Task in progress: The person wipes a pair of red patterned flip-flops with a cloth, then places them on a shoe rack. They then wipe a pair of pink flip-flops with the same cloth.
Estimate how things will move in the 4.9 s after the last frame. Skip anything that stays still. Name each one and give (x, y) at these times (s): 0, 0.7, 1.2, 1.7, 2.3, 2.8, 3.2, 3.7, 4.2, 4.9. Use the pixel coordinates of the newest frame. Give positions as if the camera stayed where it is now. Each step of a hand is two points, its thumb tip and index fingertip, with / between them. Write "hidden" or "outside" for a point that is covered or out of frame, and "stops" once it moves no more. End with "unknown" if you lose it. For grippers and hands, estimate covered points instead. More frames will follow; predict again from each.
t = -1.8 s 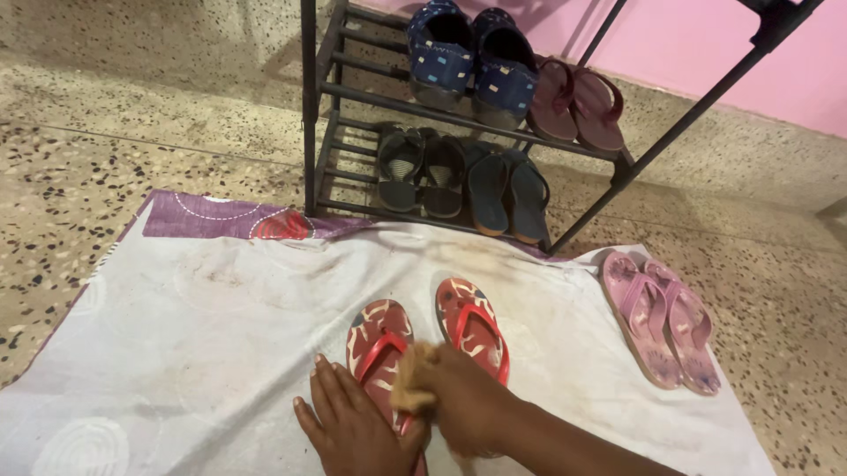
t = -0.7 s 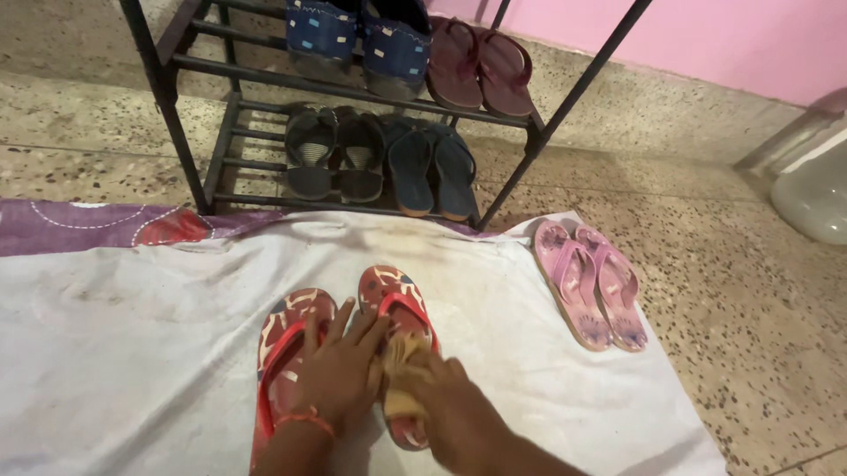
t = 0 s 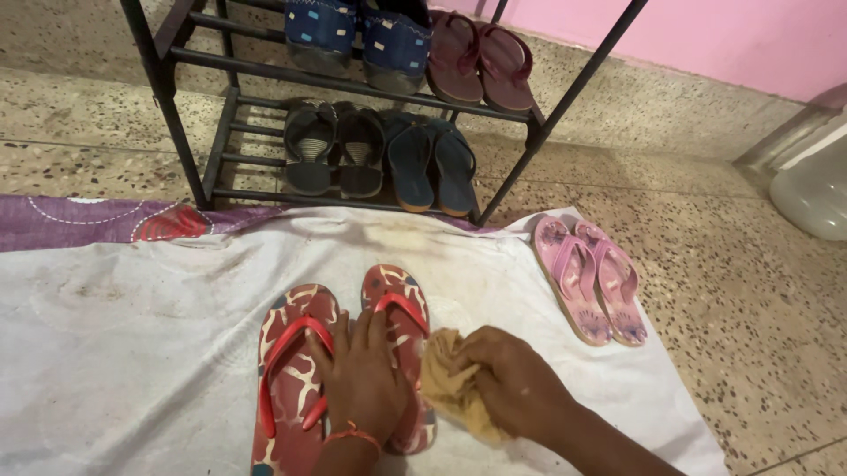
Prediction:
tan cleaning cloth: (453, 379) (398, 343) (384, 348) (409, 327) (443, 297) (412, 277) (390, 282) (407, 279) (451, 317) (423, 355)
left hand: (392, 359)/(379, 303) (413, 411)/(366, 342) (423, 409)/(369, 345) (422, 400)/(371, 343) (424, 400)/(386, 343) (424, 402)/(382, 342) (421, 406)/(380, 348) (422, 408)/(379, 351) (425, 399)/(374, 341) (425, 397)/(377, 341)
right hand: (487, 377)/(463, 372) (405, 385)/(400, 363) (403, 384)/(392, 333) (393, 363)/(382, 335) (444, 295)/(428, 277) (424, 299)/(414, 269) (406, 304)/(393, 282) (413, 301)/(401, 265) (460, 333)/(467, 319) (433, 392)/(418, 338)

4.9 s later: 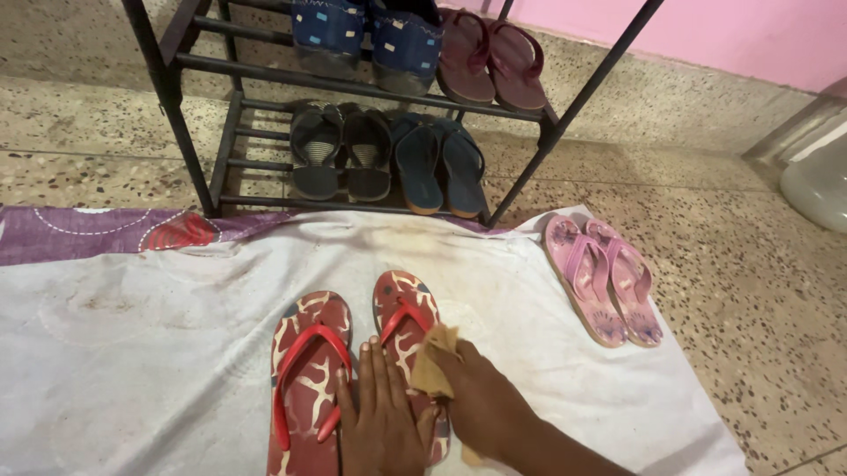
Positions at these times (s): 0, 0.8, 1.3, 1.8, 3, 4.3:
tan cleaning cloth: (434, 362) (385, 330) (403, 295) (400, 289) (376, 283) (404, 389)
left hand: (436, 405)/(386, 348) (436, 406)/(417, 364) (434, 410)/(416, 363) (438, 405)/(419, 360) (439, 411)/(418, 358) (385, 303)/(386, 287)
right hand: (445, 400)/(429, 345) (403, 353)/(377, 333) (414, 335)/(408, 294) (412, 337)/(404, 292) (393, 289)/(376, 282) (416, 409)/(417, 380)

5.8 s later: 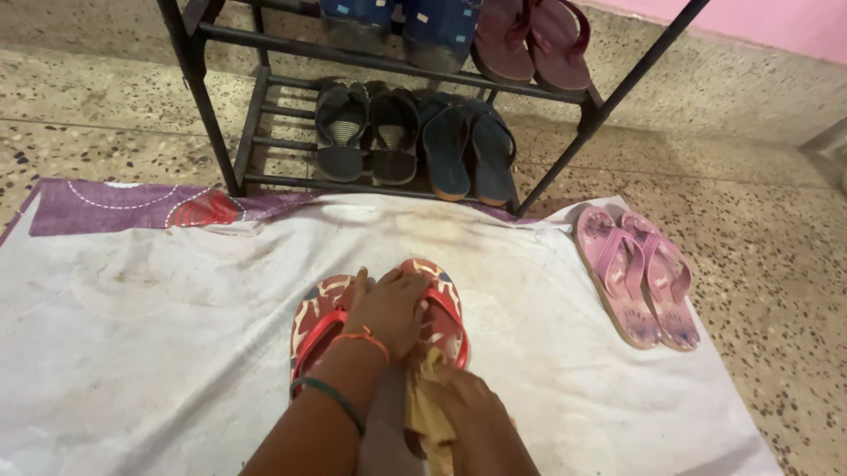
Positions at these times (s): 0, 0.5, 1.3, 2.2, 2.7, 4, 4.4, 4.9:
tan cleaning cloth: (426, 402) (454, 425) (478, 364) (429, 268) (467, 310) (452, 277) (456, 334) (470, 350)
left hand: (419, 304)/(424, 283) (428, 321)/(429, 272) (443, 338)/(413, 283) (451, 353)/(446, 315) (445, 353)/(433, 314) (433, 343)/(412, 297) (439, 353)/(414, 299) (423, 335)/(417, 280)
right hand: (446, 431)/(429, 382) (472, 420)/(457, 408) (495, 361)/(478, 327) (437, 297)/(428, 268) (483, 320)/(478, 314) (473, 305)/(443, 264) (482, 377)/(455, 327) (482, 390)/(481, 352)

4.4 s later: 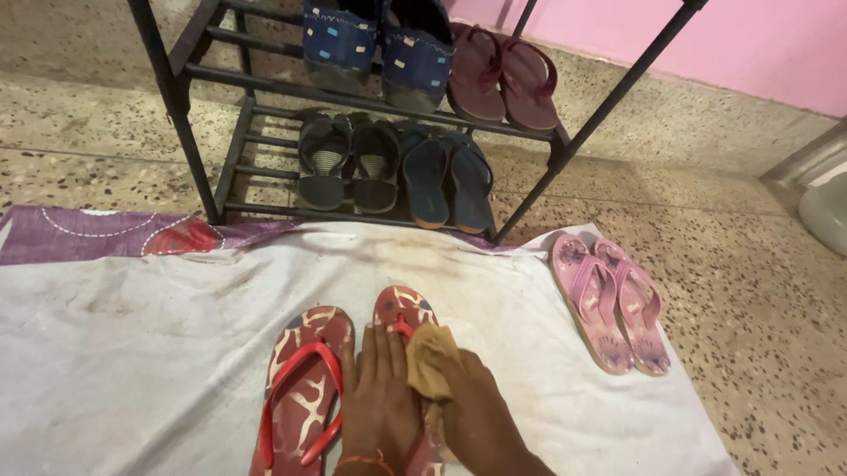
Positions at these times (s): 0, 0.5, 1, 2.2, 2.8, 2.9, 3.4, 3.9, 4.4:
tan cleaning cloth: (431, 362) (445, 377) (400, 364) (401, 466) (285, 409) (290, 402) (291, 434) (292, 465) outside
left hand: (415, 381)/(391, 327) (399, 364)/(394, 309) (393, 334)/(400, 315) (347, 338)/(353, 308) (278, 364)/(284, 328) (270, 354)/(276, 342) (293, 351)/(296, 348) (296, 351)/(300, 335) (295, 353)/(297, 332)
right hand: (456, 404)/(430, 355) (457, 418)/(455, 379) (404, 416)/(406, 346) outside/(408, 474) (314, 400)/(293, 376) (322, 427)/(308, 400) (282, 404)/(288, 356) (231, 466)/(226, 385) outside

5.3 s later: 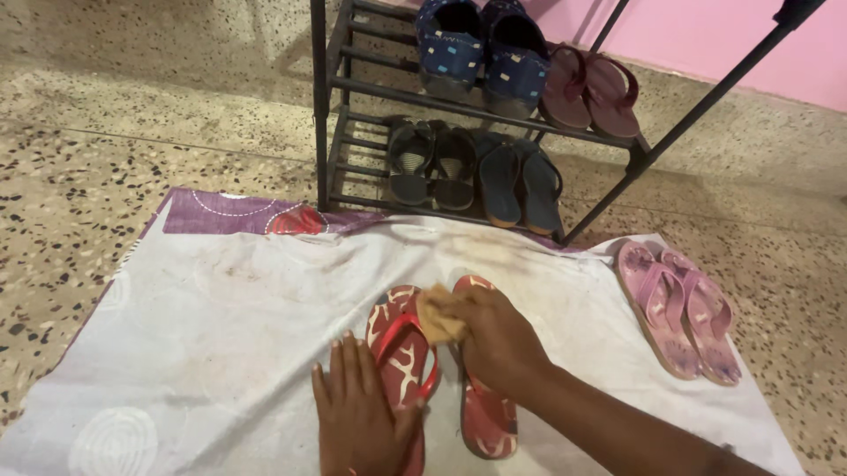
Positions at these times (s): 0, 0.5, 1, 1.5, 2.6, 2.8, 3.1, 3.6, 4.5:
tan cleaning cloth: (439, 315) (410, 296) (403, 300) (396, 297) (444, 324) (388, 299) (375, 309) (426, 323) (388, 376)
left hand: (422, 400)/(359, 340) (424, 398)/(354, 345) (423, 398)/(354, 347) (424, 397)/(355, 345) (429, 411)/(353, 342) (425, 412)/(353, 345) (425, 411)/(354, 348) (425, 407)/(352, 345) (416, 419)/(360, 353)
right hand: (465, 334)/(432, 306) (412, 323)/(400, 288) (411, 304)/(398, 292) (414, 305)/(400, 287) (455, 327)/(442, 310) (407, 318)/(385, 293) (399, 336)/(376, 312) (453, 337)/(435, 328) (406, 407)/(387, 373)

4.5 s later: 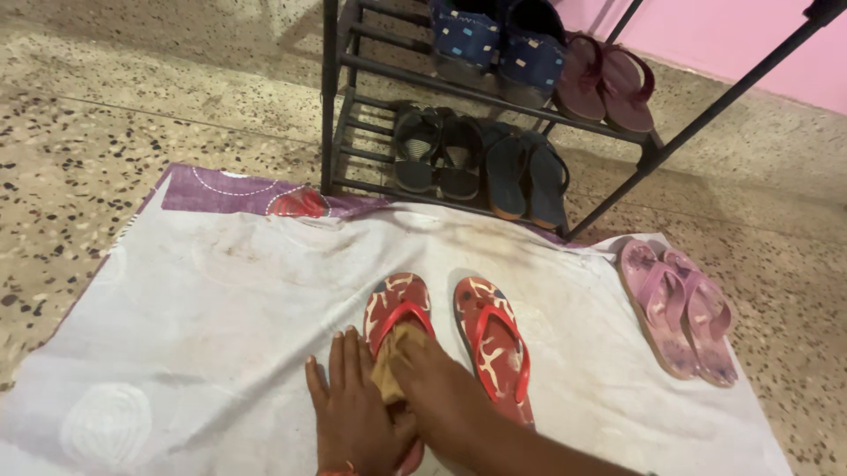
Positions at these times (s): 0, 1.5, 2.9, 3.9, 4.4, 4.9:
tan cleaning cloth: (392, 364) (393, 457) (480, 305) (460, 251) (507, 274) (447, 342)
red patterned flip-flop: (398, 354) (398, 354) (407, 329) (435, 357) (439, 345) (392, 327)
left hand: (417, 408)/(363, 340) (386, 442)/(352, 360) (386, 328)/(393, 311) (394, 324)/(418, 323) (387, 319)/(400, 331) (347, 298)/(359, 305)
right hand: (409, 396)/(391, 361) outside/(399, 459) (499, 302)/(477, 270) (496, 279)/(455, 242) (537, 275)/(521, 239) (504, 329)/(468, 302)

